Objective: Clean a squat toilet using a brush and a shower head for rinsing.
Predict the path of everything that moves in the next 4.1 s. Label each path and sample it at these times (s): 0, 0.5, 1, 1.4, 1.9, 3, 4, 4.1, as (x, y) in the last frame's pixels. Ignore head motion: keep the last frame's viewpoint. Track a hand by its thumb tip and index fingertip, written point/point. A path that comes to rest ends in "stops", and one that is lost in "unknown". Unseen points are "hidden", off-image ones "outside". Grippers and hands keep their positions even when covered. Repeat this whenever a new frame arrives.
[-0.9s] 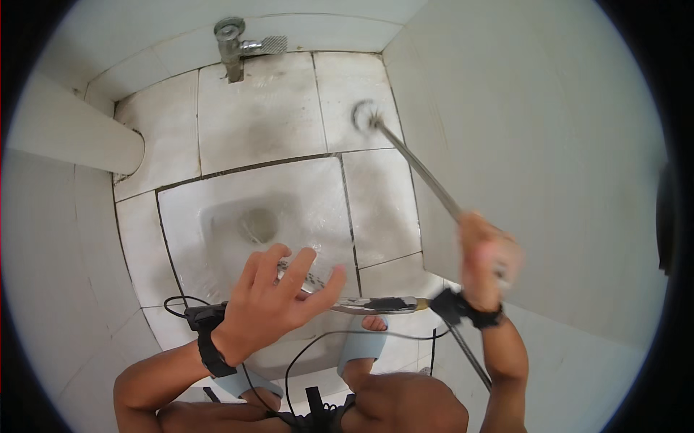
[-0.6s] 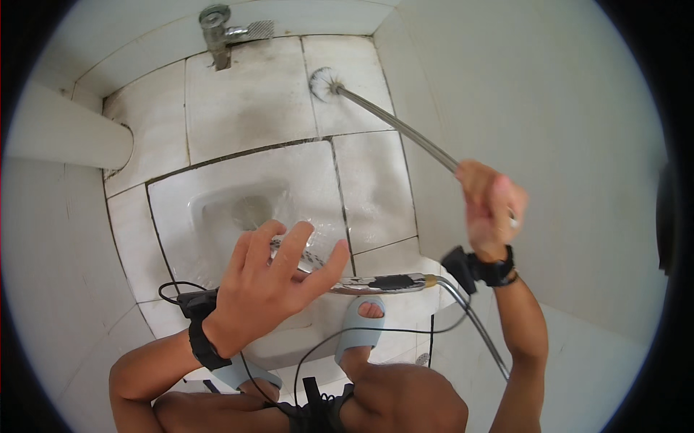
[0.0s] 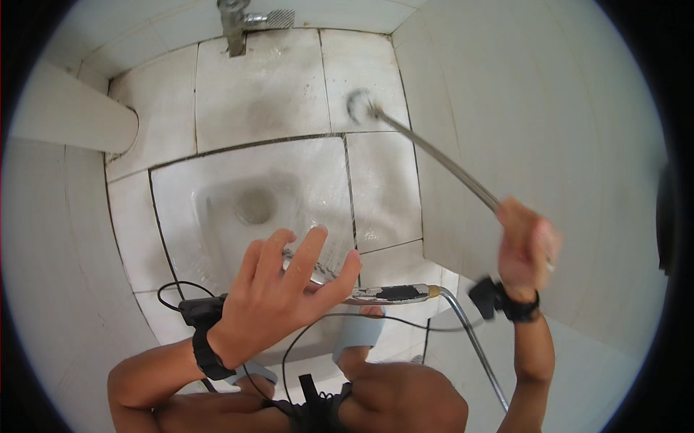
long-handled toilet brush: (436, 154) (452, 165) (439, 210) (444, 205) (422, 169) (422, 181) (441, 204) (439, 188)
chrome shower head with hose: (356, 293) (365, 303) (366, 307) (366, 310) (361, 303) stops
left hand: (296, 270)/(352, 253) (310, 269)/(363, 263) (306, 274)/(359, 265) (307, 276)/(363, 267) (302, 271)/(360, 261) (311, 270)/(356, 260) (309, 273)/(358, 263) (310, 273)/(359, 264)
right hand: (541, 221)/(526, 247) (576, 222)/(559, 254) (552, 294)/(531, 313) (527, 303)/(508, 315) (511, 279)/(496, 295) (524, 267)/(501, 288) (547, 295)/(522, 312) (542, 272)/(518, 292)

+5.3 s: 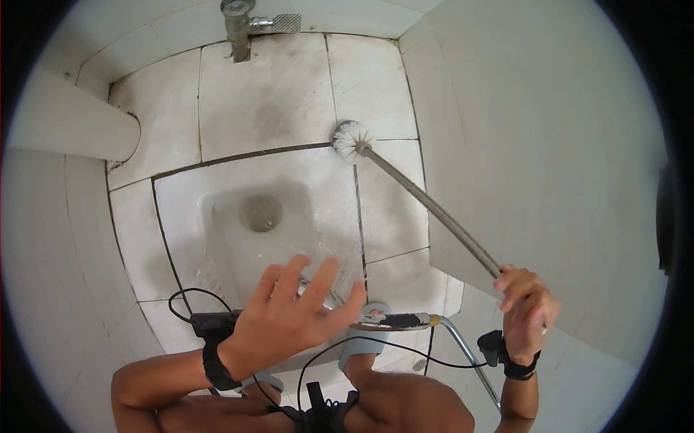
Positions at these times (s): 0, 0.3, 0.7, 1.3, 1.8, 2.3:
long-handled toilet brush: (428, 202) (415, 223) (385, 231) (371, 235) (372, 231) (373, 226)
chrome shower head with hose: (361, 320) (375, 319) (380, 315) (386, 313) (373, 312) (372, 305)
left hand: (307, 295)/(357, 283) (343, 298)/(378, 288) (378, 303)/(400, 293) (380, 303)/(389, 298) (365, 299)/(384, 292) (373, 307)/(389, 285)
right hand: (545, 310)/(520, 319) (477, 334)/(479, 330) (404, 333)/(410, 314) (400, 337)/(391, 307) (384, 334)/(387, 295) (374, 324)/(376, 306)

